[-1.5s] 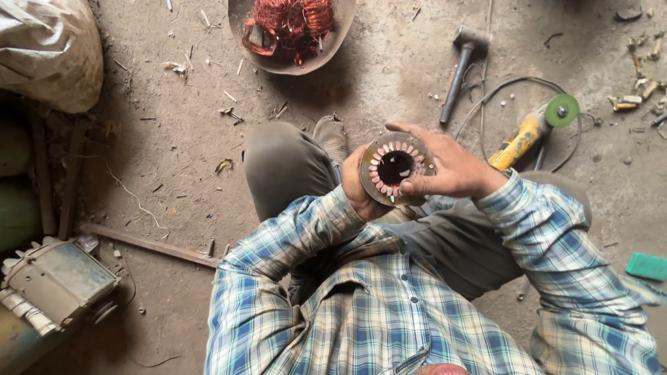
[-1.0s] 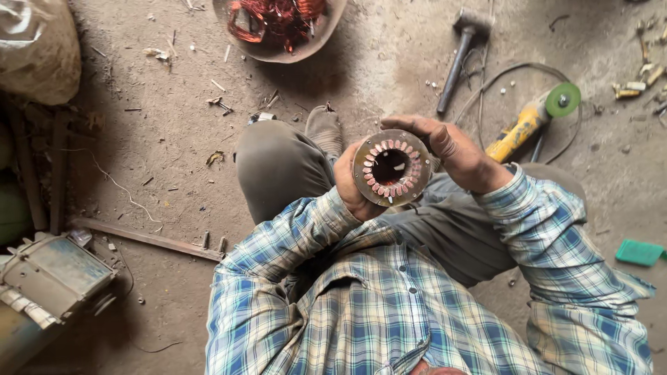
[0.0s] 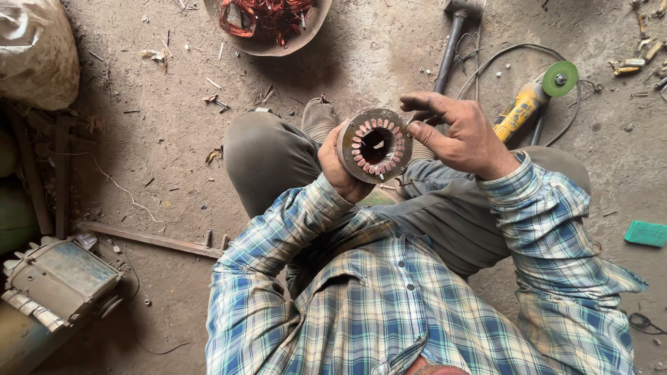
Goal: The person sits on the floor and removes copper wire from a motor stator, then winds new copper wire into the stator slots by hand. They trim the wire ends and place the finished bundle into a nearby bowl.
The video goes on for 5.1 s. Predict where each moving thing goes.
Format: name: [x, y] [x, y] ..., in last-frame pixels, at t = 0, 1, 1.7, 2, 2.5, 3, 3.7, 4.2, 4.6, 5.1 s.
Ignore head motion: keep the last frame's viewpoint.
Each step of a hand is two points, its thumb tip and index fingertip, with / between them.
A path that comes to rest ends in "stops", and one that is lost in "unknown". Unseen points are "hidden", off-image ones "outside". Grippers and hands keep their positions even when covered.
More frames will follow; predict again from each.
round motor stator with copper windings: [375, 146] [389, 110] [415, 116] [427, 114] [442, 110] [440, 90] [408, 82] [404, 78] [403, 76] [407, 65]
short tan sleeved lead wire: hidden hidden hidden hidden [458, 110] [448, 94] [415, 94] [422, 73] [445, 68] [438, 73]
left hand: [346, 122]/[377, 116] [352, 116]/[386, 114] [387, 141]/[396, 140] [390, 141]/[395, 148] [401, 133]/[389, 96] [413, 95]/[407, 90] [402, 79]/[393, 80] [408, 92]/[408, 55] [409, 90]/[403, 54] [432, 77]/[436, 72]
right hand: [410, 128]/[404, 97] [391, 137]/[404, 84] [422, 142]/[435, 93] [436, 135]/[442, 94] [460, 115]/[451, 99] [455, 104]/[449, 79] [426, 90]/[433, 96] [426, 73]/[427, 79] [448, 67]/[446, 74] [444, 77]/[441, 83]

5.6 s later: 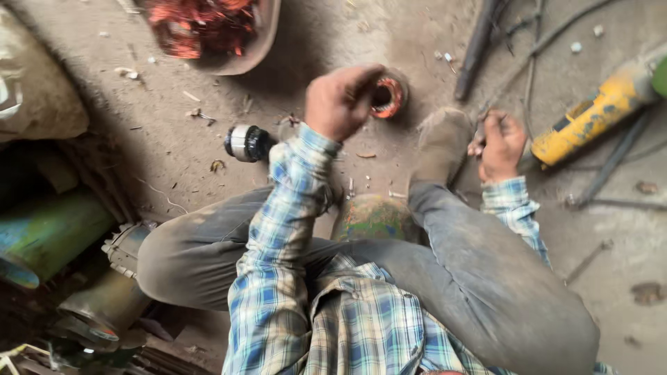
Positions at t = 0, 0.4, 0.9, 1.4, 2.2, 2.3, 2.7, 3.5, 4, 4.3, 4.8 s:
round motor stator with copper windings: [387, 95] [387, 95] [403, 90] [399, 107] [394, 109] stops
short tan sleeved lead wire: [485, 112] [509, 76] hidden hidden hidden hidden hidden hidden hidden hidden hidden
left hand: [367, 86]/[375, 72] [219, 21]/[179, 1] [407, 115]/[389, 60] [405, 128]/[387, 85] [367, 149]/[373, 148] [361, 144]/[363, 141] [329, 124]/[325, 120] [347, 103]/[344, 97] [389, 138]/[386, 144] [384, 133]/[388, 140] [375, 125]/[379, 128]
right hand: [490, 115]/[486, 120] [516, 99]/[518, 90] [474, 111]/[486, 92] [422, 127]/[429, 95] [414, 121]/[413, 104] [413, 119]/[413, 102] [412, 119]/[412, 103] [412, 117]/[414, 103] [409, 119]/[412, 100] [399, 132]/[405, 99] [399, 130]/[412, 97]

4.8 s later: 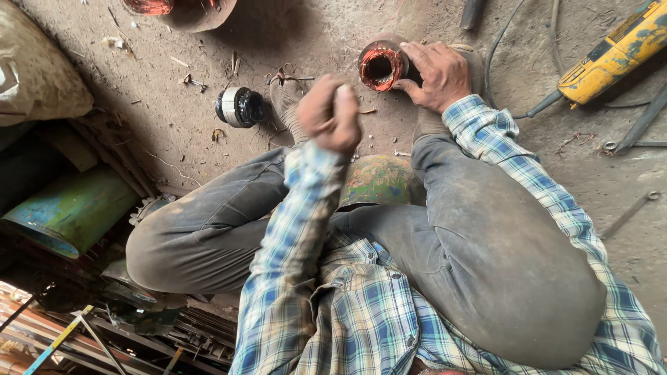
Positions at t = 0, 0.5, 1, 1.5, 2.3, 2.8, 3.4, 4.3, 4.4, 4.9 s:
left hand: [345, 90]/[351, 93] outside [401, 89]/[390, 81] [396, 87]/[384, 86] [399, 88]/[396, 84] [322, 80]/[320, 75] [347, 62]/[347, 57] [397, 86]/[388, 88] [396, 86]/[387, 88] [386, 83]/[379, 84]
right hand: [394, 86]/[406, 43] [396, 89]/[409, 47] [410, 83]/[413, 36] [408, 83]/[411, 37] [406, 82]/[404, 35] [406, 84]/[407, 35] [404, 82]/[409, 29] stops

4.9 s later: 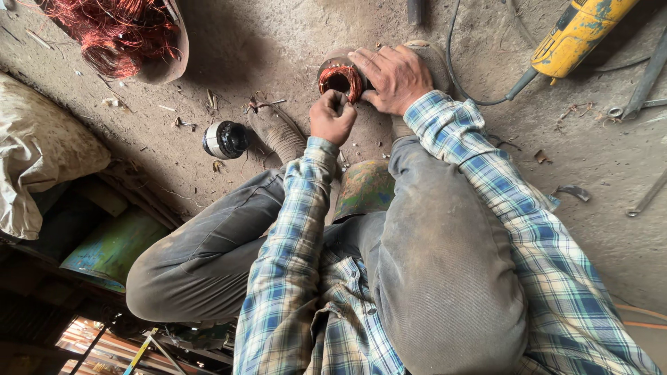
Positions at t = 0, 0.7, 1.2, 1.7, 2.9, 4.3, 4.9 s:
left hand: [351, 103]/[345, 105] [356, 95]/[357, 97] [340, 135]/[343, 145] [106, 47]/[78, 42] [358, 93]/[348, 99] [345, 94]/[333, 94] [355, 87]/[352, 94]
right hand: [366, 99]/[353, 52] [370, 96]/[350, 54] [368, 97]/[346, 53] [366, 97]/[344, 56] [365, 93]/[342, 56] [363, 95]/[334, 51] [364, 95]/[333, 55]

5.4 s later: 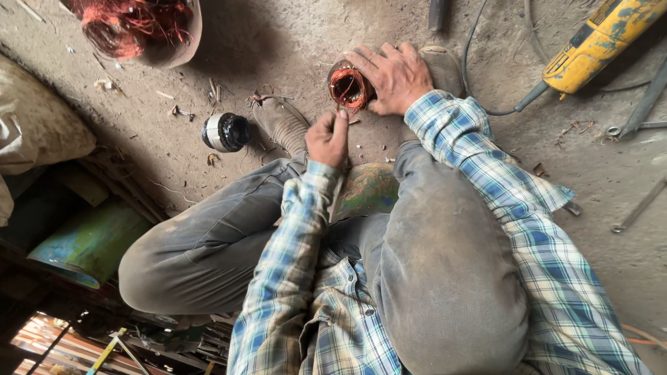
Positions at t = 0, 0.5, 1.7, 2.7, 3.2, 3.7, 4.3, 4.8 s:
loose loop of copper wire: [345, 94] [355, 103] hidden hidden hidden hidden hidden hidden
left hand: [345, 112]/[340, 133] [328, 88]/[335, 89] unknown
right hand: [373, 105]/[346, 49] [372, 106]/[347, 48] [372, 111]/[348, 58] [377, 104]/[355, 43] [371, 101]/[343, 44] [377, 108]/[358, 52] [387, 96]/[360, 53] [382, 100]/[358, 52]

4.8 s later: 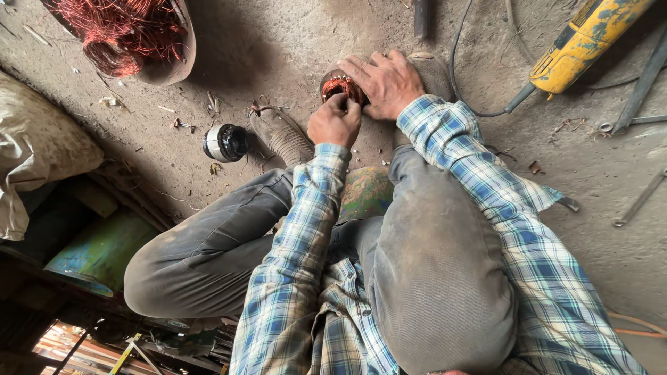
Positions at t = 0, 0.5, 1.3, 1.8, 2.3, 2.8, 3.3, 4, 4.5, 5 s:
small bundle of copper wire: hidden hidden [349, 131] [132, 73] hidden hidden hidden hidden hidden hidden
left hand: [352, 100]/[345, 96] [357, 98]/[347, 95] [350, 146]/[351, 137] [125, 79]/[150, 94] [100, 43]/[90, 45] [362, 123]/[338, 65] [356, 111]/[358, 74] [357, 101]/[356, 84] [278, 85]/[279, 87] [68, 28]/[46, 22]
right hand: [367, 104]/[340, 58] [366, 107]/[337, 61] [362, 118]/[333, 65] [361, 119]/[337, 68] [367, 115]/[338, 65] [364, 108]/[339, 61] [361, 101]/[336, 59] [362, 97]/[340, 52] [362, 113]/[342, 55] [363, 117]/[345, 57]

